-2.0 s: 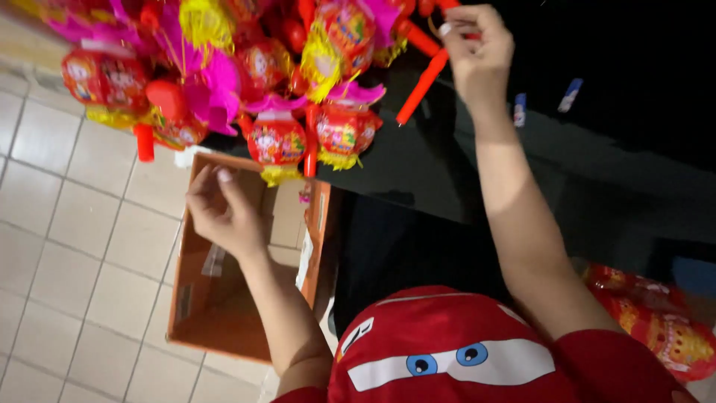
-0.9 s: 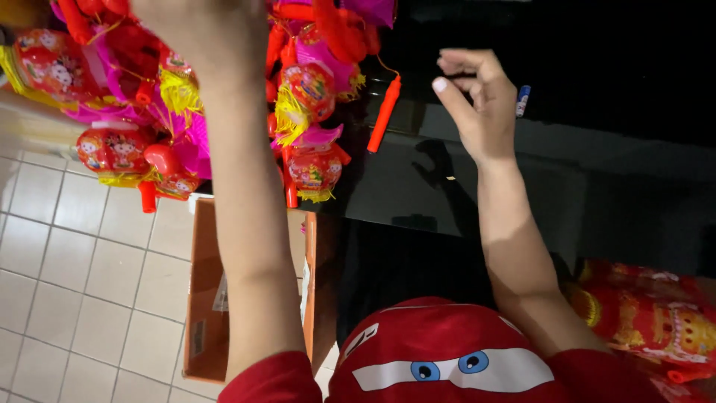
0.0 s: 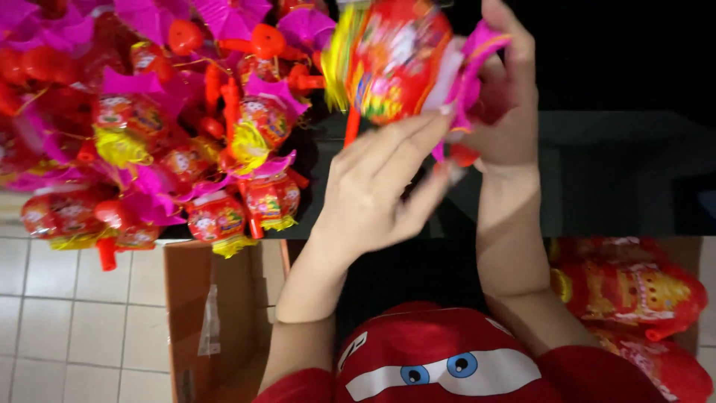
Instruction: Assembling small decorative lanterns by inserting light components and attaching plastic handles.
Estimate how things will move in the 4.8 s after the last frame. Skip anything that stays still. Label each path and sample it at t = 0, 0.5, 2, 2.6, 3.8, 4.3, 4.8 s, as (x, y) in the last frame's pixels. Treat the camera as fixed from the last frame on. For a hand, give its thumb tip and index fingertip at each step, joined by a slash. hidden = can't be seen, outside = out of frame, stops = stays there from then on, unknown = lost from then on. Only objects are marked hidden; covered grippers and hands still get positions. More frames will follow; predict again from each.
red lantern with magenta roof and yellow tassel: (405, 65) (440, 129) (407, 150) (412, 172) (424, 150) (428, 154) (459, 110)
red plastic handle tube: (463, 154) (512, 160) hidden (527, 159) (512, 142) (518, 129) (525, 116)
left hand: (446, 155)/(446, 127) (446, 193)/(402, 75) (420, 186)/(385, 122) (399, 206)/(402, 142) (399, 175)/(423, 139) (377, 178)/(427, 125) (431, 183)/(431, 198)
right hand: (452, 138)/(492, 19) (494, 115)/(484, 78) (523, 130)/(521, 128) (489, 160)/(503, 150) (471, 154)/(472, 100) (486, 147)/(492, 97) (519, 89)/(530, 71)

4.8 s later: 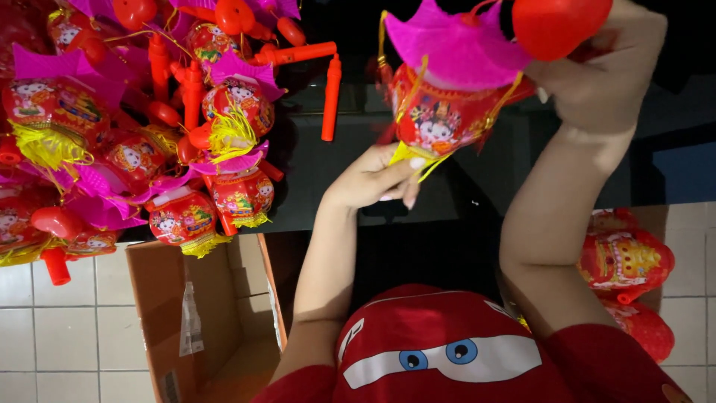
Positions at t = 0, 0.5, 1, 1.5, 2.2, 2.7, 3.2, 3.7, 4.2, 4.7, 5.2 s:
red lantern with magenta roof and yellow tassel: (447, 84) (452, 56) (467, 43) (475, 35) (464, 47) (486, 86) (502, 99) (498, 148) (523, 188) (497, 147) (407, 91)
red plastic handle tube: (521, 90) (517, 83) (526, 77) (531, 75) (520, 80) hidden hidden hidden (502, 114) (512, 116) (523, 118)
left hand: (418, 166)/(419, 182) (417, 130)/(400, 107) (421, 127)/(386, 96) (398, 116)/(370, 96) (439, 119)/(415, 115) (396, 142)/(373, 105) (426, 183)/(418, 167) (408, 163)/(407, 160) (450, 171)/(451, 161) (408, 173)/(375, 111) (450, 143)/(360, 87)
right hand: (515, 57)/(528, 37) (526, 37)/(538, 30) (545, 32)/(570, 27) (567, 23)/(593, 18) (543, 41)/(562, 29) (581, 63)/(638, 20) (591, 99)/(605, 80) (579, 137)/(559, 125) (597, 168)/(577, 141) (589, 116)/(555, 109) (465, 90)/(471, 82)

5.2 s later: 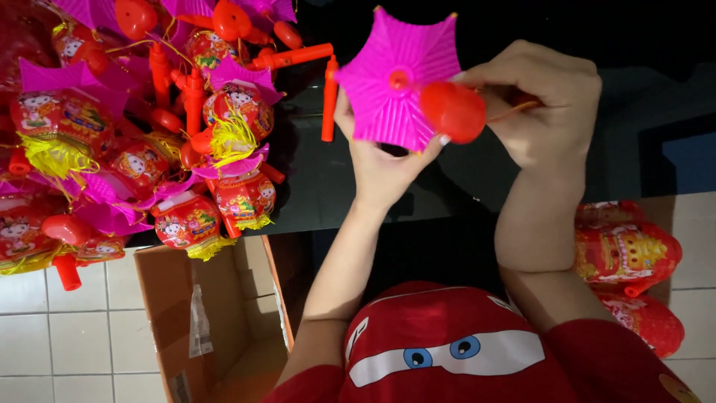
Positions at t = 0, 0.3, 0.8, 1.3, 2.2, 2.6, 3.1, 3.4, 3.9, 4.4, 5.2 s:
red lantern with magenta roof and yellow tassel: (397, 90) (392, 84) (376, 96) (366, 90) (411, 142) (423, 151) (376, 151) (351, 144) (318, 111) stops
red plastic handle tube: (516, 113) (524, 114) (510, 111) (550, 101) (567, 52) (535, 77) (462, 93) (438, 116) (421, 126) (436, 110) (432, 111)
left hand: (444, 140)/(353, 87) (418, 137)/(357, 85) (387, 156)/(346, 85) (380, 143)/(341, 96) (390, 182)/(388, 135) (380, 168)/(384, 144) (363, 174)/(368, 152) (345, 153)/(342, 140) (406, 169)/(350, 136) (428, 88)/(431, 70) (411, 98)/(416, 77)
right hand: (456, 86)/(462, 78) (458, 125)/(470, 59) (453, 103)/(462, 54) (513, 101)/(524, 62) (567, 28)/(564, 1) (543, 48)/(526, 30) (449, 103)/(441, 54) (440, 109)/(427, 81) (428, 127)/(415, 103) (450, 123)/(446, 105) (463, 129)/(450, 143)

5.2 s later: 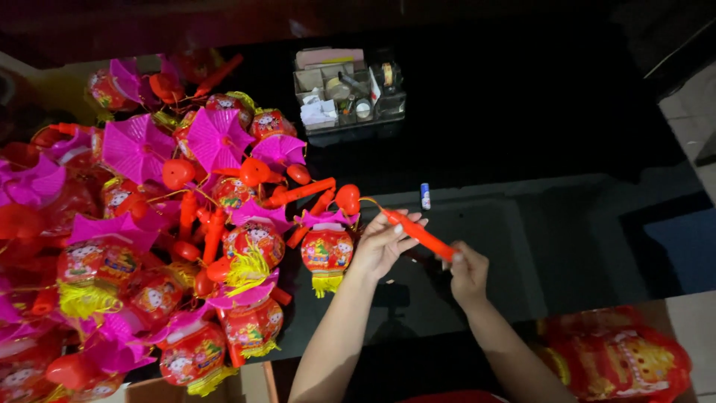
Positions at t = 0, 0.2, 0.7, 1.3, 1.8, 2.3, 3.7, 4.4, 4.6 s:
red plastic handle tube: (423, 236) (423, 235) (425, 233) (424, 233) (426, 234) (433, 230) (388, 233) (394, 235) (395, 234)
left hand: (404, 227)/(406, 210) (402, 225)/(405, 209) (400, 223)/(402, 205) (399, 222)/(401, 204) (398, 222)/(401, 204) (390, 215)/(393, 204) (384, 208)/(383, 219) (396, 210)/(386, 223) (396, 209)/(386, 224)
right hand: (452, 250)/(442, 261) (447, 248)/(446, 263) (446, 248)/(445, 249) (439, 251)/(446, 237) (443, 252)/(445, 233) (444, 249)/(454, 239) (420, 205)/(415, 194) (416, 194)/(426, 174) (421, 203)/(420, 187)

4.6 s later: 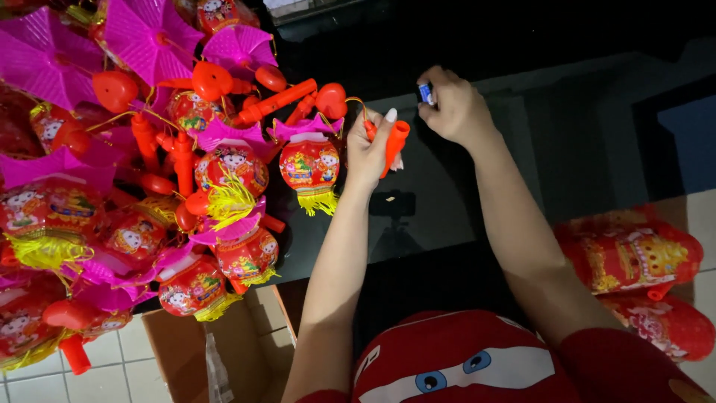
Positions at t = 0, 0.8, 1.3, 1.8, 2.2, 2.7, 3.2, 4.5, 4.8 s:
red plastic handle tube: (394, 146) (388, 145) (411, 142) (408, 138) (407, 147) (415, 143) (411, 137) (403, 136) (411, 139)
blue and white battery: (426, 94) (391, 113) (426, 113) (395, 121) (391, 125) hidden hidden hidden hidden
left hand: (393, 114)/(382, 134) (370, 110)/(375, 108) (385, 117)/(388, 112) (385, 111)/(386, 96) (372, 112)/(377, 98) (381, 114)/(383, 103) (389, 120)/(385, 104) stops
right hand: (423, 104)/(423, 83) (388, 151)/(396, 130) (419, 135)/(419, 121) (406, 145)/(404, 126) (399, 151)/(398, 125) (410, 142)/(408, 122) (407, 147)/(414, 128) stops

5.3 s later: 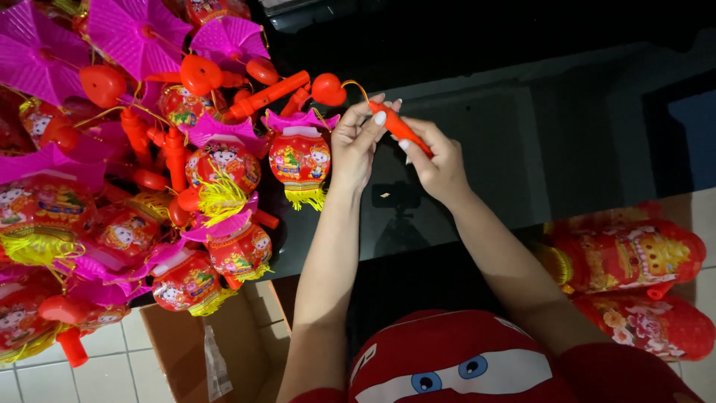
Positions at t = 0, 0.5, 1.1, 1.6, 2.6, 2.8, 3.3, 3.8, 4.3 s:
red lantern with magenta roof and yellow tassel: (300, 154) (300, 154) (300, 154) (300, 154) (348, 125) (342, 128) (349, 132) (346, 153) (350, 148)
red plastic handle tube: (404, 132) (396, 131) (405, 146) (407, 145) (435, 139) (433, 137) (431, 141) (433, 156) (426, 151)
left hand: (383, 115)/(381, 96) (383, 115)/(381, 97) (383, 115)/(383, 99) (391, 122)/(392, 99) (376, 157)/(314, 113) (370, 154)/(319, 122) (372, 174)/(327, 125) (366, 204)/(349, 162) (372, 196)/(348, 159)
right hand: (403, 143)/(404, 122) (406, 141)/(396, 126) (406, 143)/(395, 128) (409, 141)/(400, 134) (438, 133)/(421, 123) (440, 131)/(417, 123) (436, 137)/(413, 127) (438, 160)/(415, 150) (433, 152)/(408, 142)

